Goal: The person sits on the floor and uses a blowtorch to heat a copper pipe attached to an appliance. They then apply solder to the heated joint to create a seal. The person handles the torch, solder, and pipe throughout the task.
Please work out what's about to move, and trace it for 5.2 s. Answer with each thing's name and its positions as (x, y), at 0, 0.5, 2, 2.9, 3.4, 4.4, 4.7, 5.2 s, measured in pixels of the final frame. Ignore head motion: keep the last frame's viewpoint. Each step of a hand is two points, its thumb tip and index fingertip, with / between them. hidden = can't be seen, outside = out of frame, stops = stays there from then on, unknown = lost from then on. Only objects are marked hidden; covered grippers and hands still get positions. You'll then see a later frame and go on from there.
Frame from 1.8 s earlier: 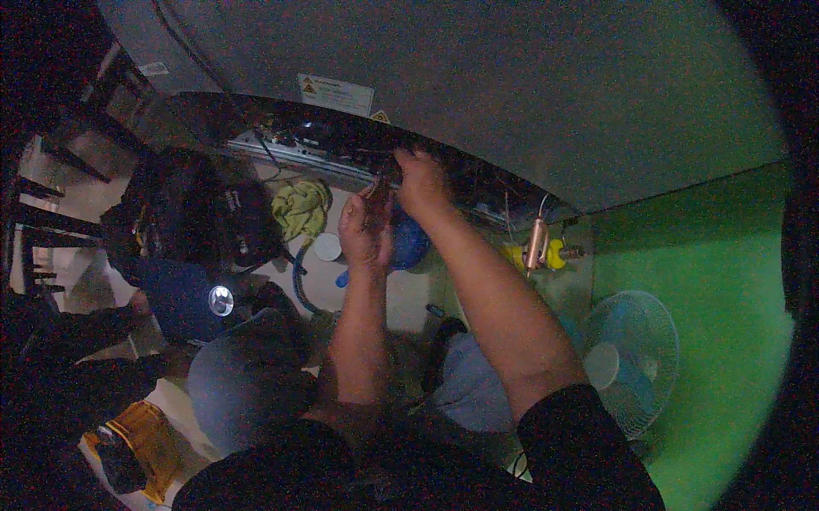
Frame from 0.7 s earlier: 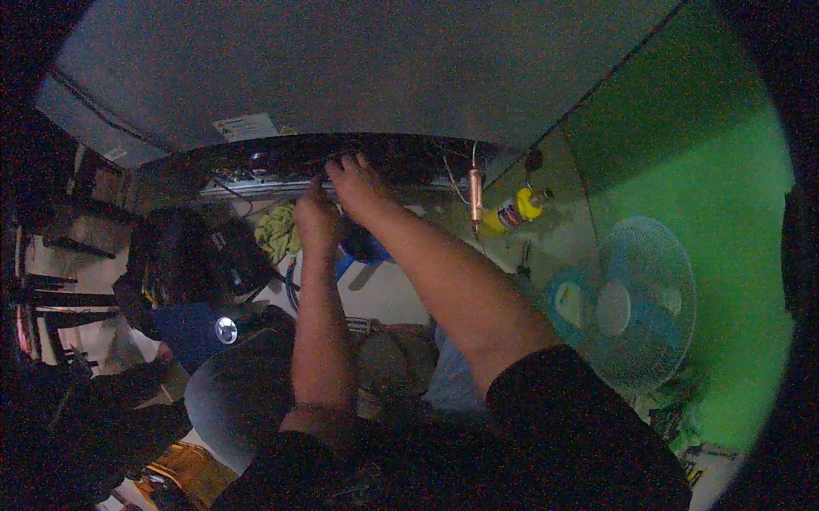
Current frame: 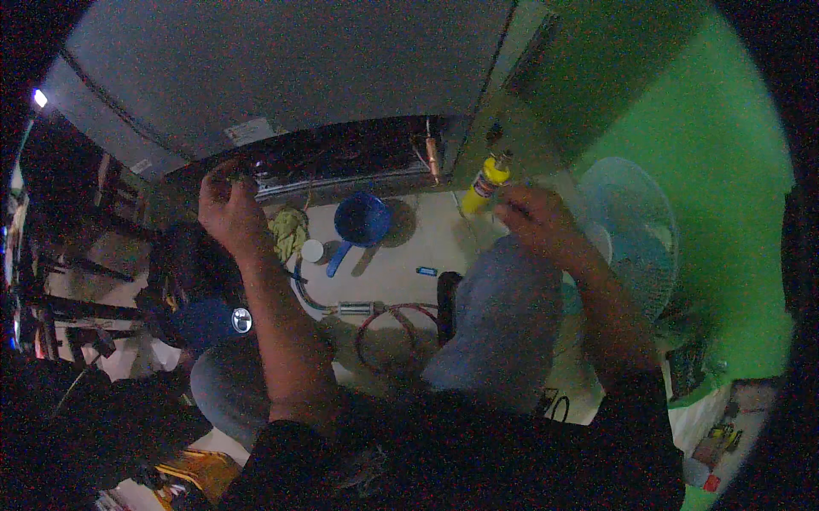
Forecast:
small white jar: (312, 253) (312, 253) (299, 236) (381, 253) (385, 213) (392, 203) stops
round white jar lid: (311, 249) (311, 249) hidden (389, 245) (442, 185) hidden hidden hidden
dark red-handled pliers: (227, 171) (143, 173) hidden hidden hidden hidden hidden hidden
left hand: (241, 172)/(233, 159) (156, 188)/(160, 172) (307, 238)/(298, 224) (400, 271)/(392, 232) (395, 233)/(379, 201) (404, 210)/(382, 185) (397, 211)/(377, 187) (398, 203)/(375, 179)
right hand: (499, 213)/(505, 209) (535, 267)/(542, 254) (462, 255)/(462, 231) (384, 260)/(379, 220) (459, 178)/(439, 177) (411, 202)/(404, 188) (399, 210)/(390, 198) (390, 209)/(392, 195)

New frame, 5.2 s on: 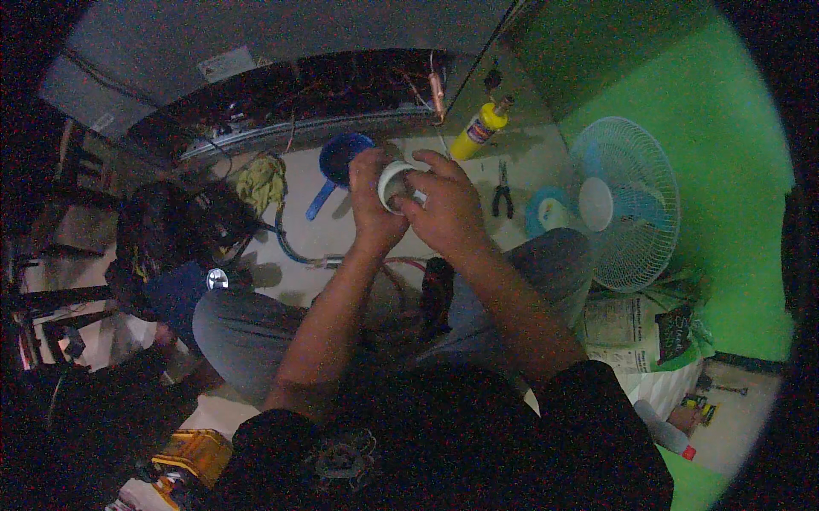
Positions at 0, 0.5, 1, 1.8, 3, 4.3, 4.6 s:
small white jar: (401, 187) (399, 183) (395, 197) (420, 194) (431, 196) stops
round white jar lid: hidden hidden (440, 232) (456, 242) stops
left hand: (413, 189)/(386, 155) (408, 201)/(389, 168) (406, 218)/(394, 176) (422, 204)/(415, 181) (314, 386)/(300, 376) (323, 337)/(318, 332) (321, 363)/(318, 358)
right hand: (404, 199)/(409, 181) (419, 187)/(423, 170) (441, 235)/(447, 236) (520, 189)/(526, 186) (526, 135)/(527, 122) (539, 225)/(540, 227) (534, 231)/(535, 232)

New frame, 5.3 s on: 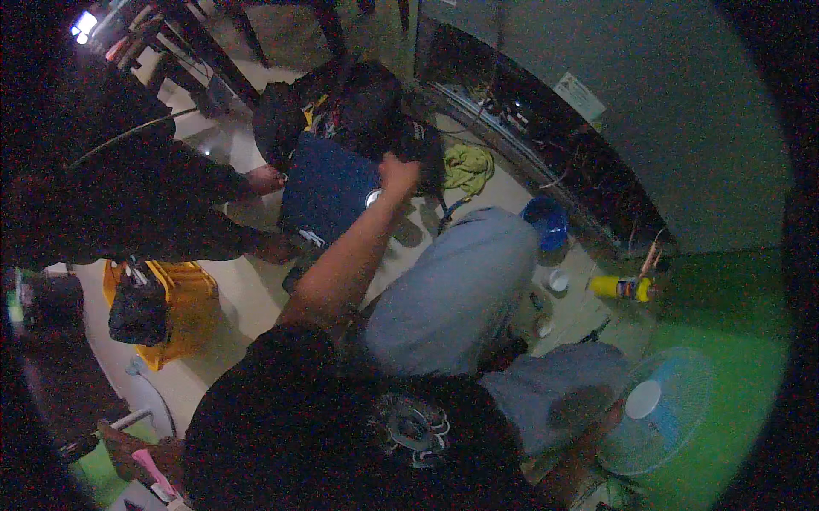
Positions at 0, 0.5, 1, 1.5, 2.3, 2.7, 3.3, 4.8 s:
left hand: (412, 163)/(396, 156) (402, 265)/(401, 246) (317, 271)/(297, 261) (175, 258)/(166, 260) (208, 271)/(200, 269) (179, 251)/(167, 255) (191, 253)/(166, 262) (99, 325)/(101, 326)
right hand: (616, 396)/(614, 398) (611, 346)/(628, 329) (567, 277)/(570, 263) (553, 256)/(557, 247) (566, 263)/(566, 251) (570, 267)/(570, 255) (577, 270)/(578, 260) (574, 262)/(574, 250)

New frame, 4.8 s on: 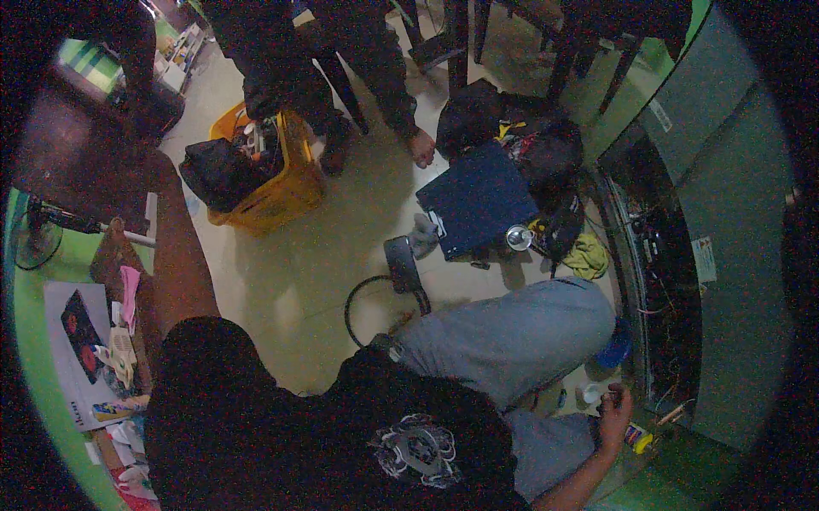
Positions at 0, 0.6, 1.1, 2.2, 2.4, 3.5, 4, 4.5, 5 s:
thin solder rod: hidden hidden (651, 342) (631, 375) (632, 380) hidden hidden (581, 495) (581, 495)
left hand: (149, 154)/(150, 158) (143, 150)/(144, 151) (538, 122)/(546, 134) (646, 287)/(635, 307) (646, 288)/(634, 309) (649, 314)/(644, 328) (650, 316)/(649, 313) (611, 390)/(615, 384) (621, 445)/(651, 433)
right hand: (609, 397)/(615, 387) (609, 399)/(622, 384) (629, 340)/(641, 320) (600, 378)/(602, 367) (599, 382)/(600, 366) (595, 417)/(605, 402) (541, 481)/(547, 478) (560, 439)/(573, 448) (645, 441)/(652, 448)

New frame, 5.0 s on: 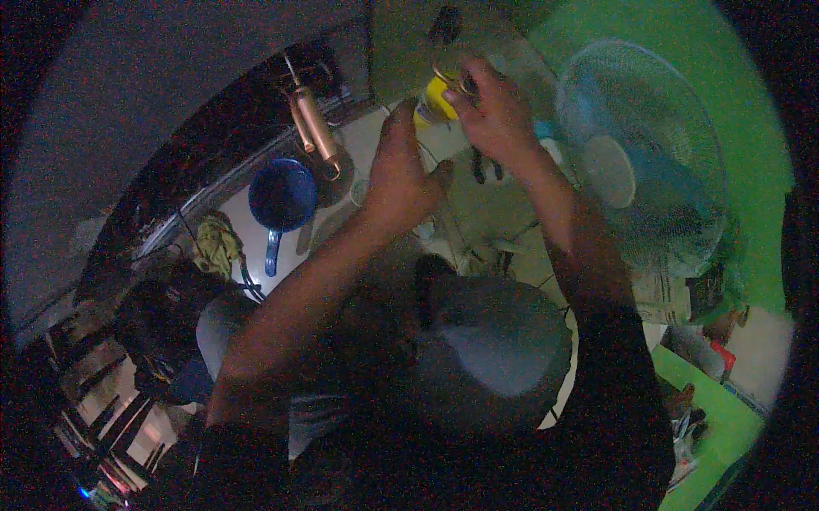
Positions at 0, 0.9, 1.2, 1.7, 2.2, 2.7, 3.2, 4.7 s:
yellow gas blowtorch: (438, 102) (344, 320) (342, 307) (378, 290) (356, 331) (341, 363) (335, 324) (341, 310)
blue lighter: hidden hidden hidden (435, 271) (431, 265) (425, 256) (417, 244) (461, 185)
left hand: (447, 158)/(421, 95) (357, 332)/(331, 285) (363, 314)/(332, 273) (396, 302)/(366, 258) (383, 343)/(371, 294) (355, 350)/(343, 317) (351, 352)/(329, 306) (354, 323)/(333, 276)
right hand: (446, 95)/(462, 68) (401, 246)/(398, 232) (392, 248)/(389, 234) (420, 322)/(406, 295) (378, 351)/(341, 327) (331, 398)/(302, 385) (425, 353)/(401, 326) (475, 160)/(468, 181)

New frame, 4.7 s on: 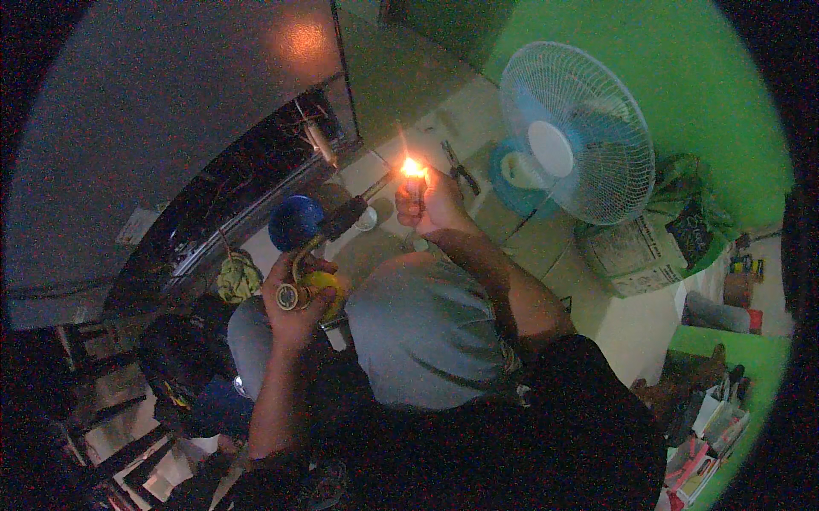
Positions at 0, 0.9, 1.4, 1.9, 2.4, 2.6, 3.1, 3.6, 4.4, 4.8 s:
yellow gas blowtorch: (320, 294) (314, 283) (326, 278) (312, 285) (213, 244) (203, 234) (220, 188) (227, 171) (196, 273) (219, 276)
blue lighter: (415, 194) (409, 183) (406, 176) hidden hidden hidden hidden hidden (401, 254) (401, 254)
copper filter drier with pipe: (320, 142) (320, 142) (320, 142) (320, 142) (320, 142) (320, 142) (320, 142) (320, 142) (342, 167) (356, 167)
left hand: (326, 293)/(309, 254) (333, 270)/(312, 245) (335, 277)/(315, 246) (281, 282)/(259, 251) (175, 201)/(167, 189) (177, 195)/(171, 186) unknown
right hand: (414, 167)/(409, 182) (324, 269)/(319, 258) (405, 152)/(394, 163) (419, 216)/(423, 212) (368, 229)/(358, 227) (220, 217)/(221, 198) (161, 207)/(165, 184) (129, 226)/(139, 198) (333, 167)/(360, 168) (345, 165)/(365, 174)

